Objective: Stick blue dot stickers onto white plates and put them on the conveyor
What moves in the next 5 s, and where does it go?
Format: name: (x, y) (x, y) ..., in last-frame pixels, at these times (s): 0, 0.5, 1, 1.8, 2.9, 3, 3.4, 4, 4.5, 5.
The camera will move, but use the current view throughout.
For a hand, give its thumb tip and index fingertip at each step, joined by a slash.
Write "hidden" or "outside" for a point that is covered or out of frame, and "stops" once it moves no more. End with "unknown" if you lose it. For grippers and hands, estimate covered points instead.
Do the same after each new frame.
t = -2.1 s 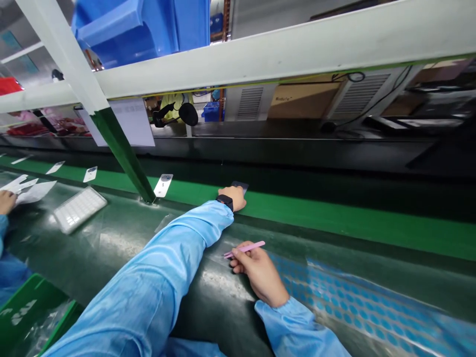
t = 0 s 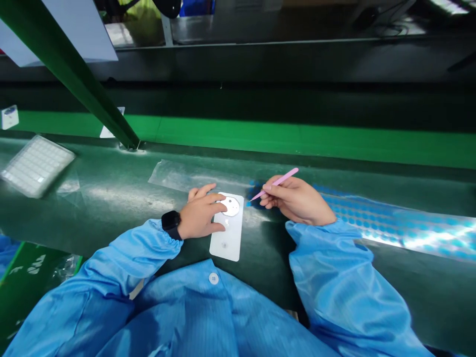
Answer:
pink tweezers: (274, 184) (263, 189) (263, 189) (263, 190) (262, 189) (263, 188) (265, 189) (273, 206) (237, 222) (235, 224)
blue dot sticker: (248, 203) (235, 207) (236, 207) (235, 207) (237, 207) (237, 207) (236, 207) (236, 208) hidden hidden
left hand: (222, 229)/(225, 213) (223, 229)/(228, 214) (223, 230)/(228, 213) (226, 227)/(227, 213) (228, 226)/(234, 212) (228, 226)/(234, 211) (227, 226)/(233, 210) (228, 226)/(234, 212) (231, 225)/(231, 216) (234, 224)/(233, 217)
right hand: (259, 186)/(263, 192) (242, 191)/(249, 198) (242, 191)/(249, 198) (243, 194)/(247, 198) (240, 193)/(246, 198) (240, 192)/(246, 197) (244, 192)/(251, 197) (262, 203)/(255, 209) (243, 219)/(234, 210) (241, 222)/(235, 209)

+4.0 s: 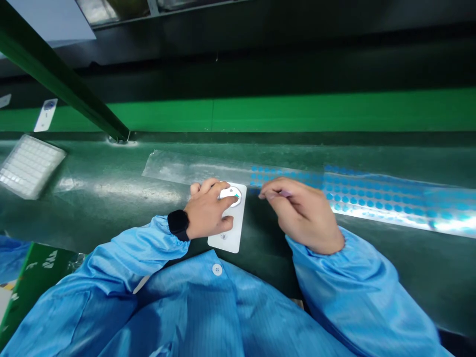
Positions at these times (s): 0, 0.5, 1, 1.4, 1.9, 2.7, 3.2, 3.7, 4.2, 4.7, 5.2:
pink tweezers: (277, 194) (239, 212) (237, 214) (237, 213) (238, 212) (239, 213) (243, 208) (252, 197) (246, 168) (258, 103) (260, 168)
white phone back plate: (228, 218) (230, 220) (230, 220) (230, 220) (231, 220) (230, 220) (229, 219) (228, 217) (228, 209) (233, 118) (230, 114)
blue dot sticker: (237, 197) hidden hidden hidden (238, 199) (239, 199) (239, 199) (238, 198) (231, 187) hidden hidden
left hand: (229, 217)/(235, 201) (232, 216)/(232, 206) (235, 215)/(234, 207) (235, 215)/(233, 207) (234, 215)/(233, 207) (236, 215)/(233, 206) (233, 216)/(231, 202) (232, 261)/(231, 223) (222, 231)/(214, 232) (157, 214)/(161, 213) (200, 208)/(194, 204)
right hand: (264, 191)/(256, 198) (244, 209)/(235, 199) (242, 213)/(236, 199) (241, 213)/(236, 199) (241, 213)/(238, 199) (241, 214)/(238, 205) (242, 210)/(241, 203) (237, 208)/(243, 190) (233, 179)/(233, 175) (241, 114)/(243, 115) (247, 173)/(247, 173)

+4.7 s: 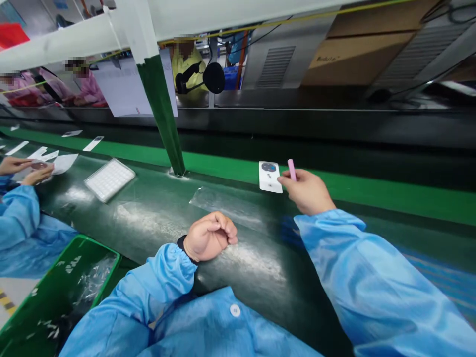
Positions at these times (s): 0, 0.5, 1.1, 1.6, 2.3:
pink tweezers: (292, 172) (295, 217) (280, 230) (266, 192) (272, 194)
white phone back plate: (270, 177) (268, 173) (268, 173) (259, 174) (234, 169)
left hand: (224, 227)/(220, 230) (254, 231)/(244, 230) (247, 230)/(255, 229) (256, 244)/(259, 234) (262, 242)/(264, 230)
right hand: (279, 176)/(279, 176) (285, 218)/(283, 220) (273, 233)/(274, 235) (268, 194)/(265, 197) (269, 198)/(275, 214)

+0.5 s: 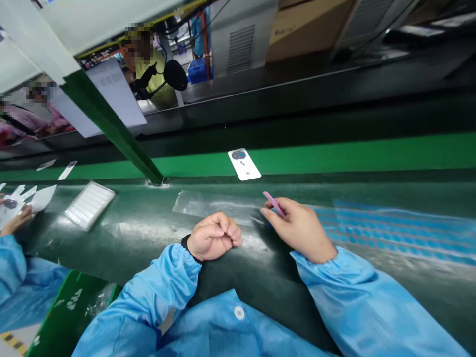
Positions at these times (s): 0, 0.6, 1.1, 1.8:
pink tweezers: (274, 204) (265, 219) (247, 183) (249, 184)
white phone back plate: (244, 164) (244, 164) (235, 165) (210, 167)
left hand: (227, 233)/(221, 232) (232, 228)/(239, 225) (245, 239)/(247, 228) (251, 235)/(252, 222)
right hand: (264, 208)/(264, 209) (259, 225)/(261, 225) (248, 185)/(247, 188) (248, 189)/(257, 205)

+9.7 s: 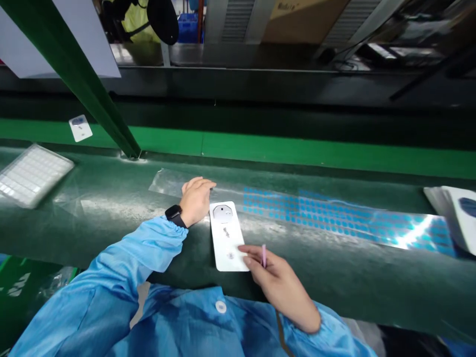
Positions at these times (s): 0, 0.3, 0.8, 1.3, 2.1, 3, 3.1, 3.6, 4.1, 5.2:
pink tweezers: (264, 257) (240, 264) (278, 177) (271, 174) (273, 174) (263, 204) (271, 213) (262, 209) (257, 203) (256, 203)
white phone back plate: (228, 236) (223, 238) (218, 233) (219, 231) (219, 232) stops
blue dot sticker: hidden hidden hidden hidden (246, 190) (231, 215) stops
left hand: (207, 191)/(216, 187) (221, 208)/(220, 198) (233, 213)/(230, 202) (231, 214)/(231, 205) (229, 223)/(229, 208) (230, 232)/(225, 212) stops
right hand: (242, 258)/(230, 251) (241, 279)/(227, 259) (266, 175)/(260, 180) (251, 177)/(255, 182) (256, 172)/(261, 180) (241, 206)/(248, 212) (244, 213)/(250, 217) (240, 211)/(248, 216) (235, 205)/(244, 210) (233, 206)/(242, 211)

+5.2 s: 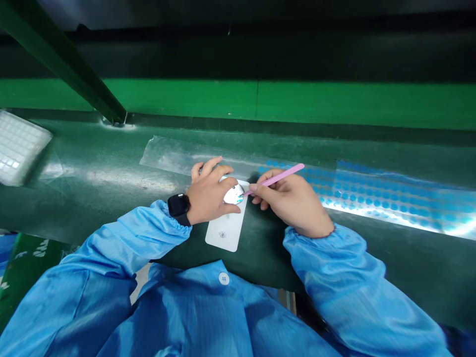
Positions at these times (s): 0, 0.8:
pink tweezers: (274, 179) (308, 200)
right hand: (242, 184)/(254, 189) (267, 194)/(276, 201)

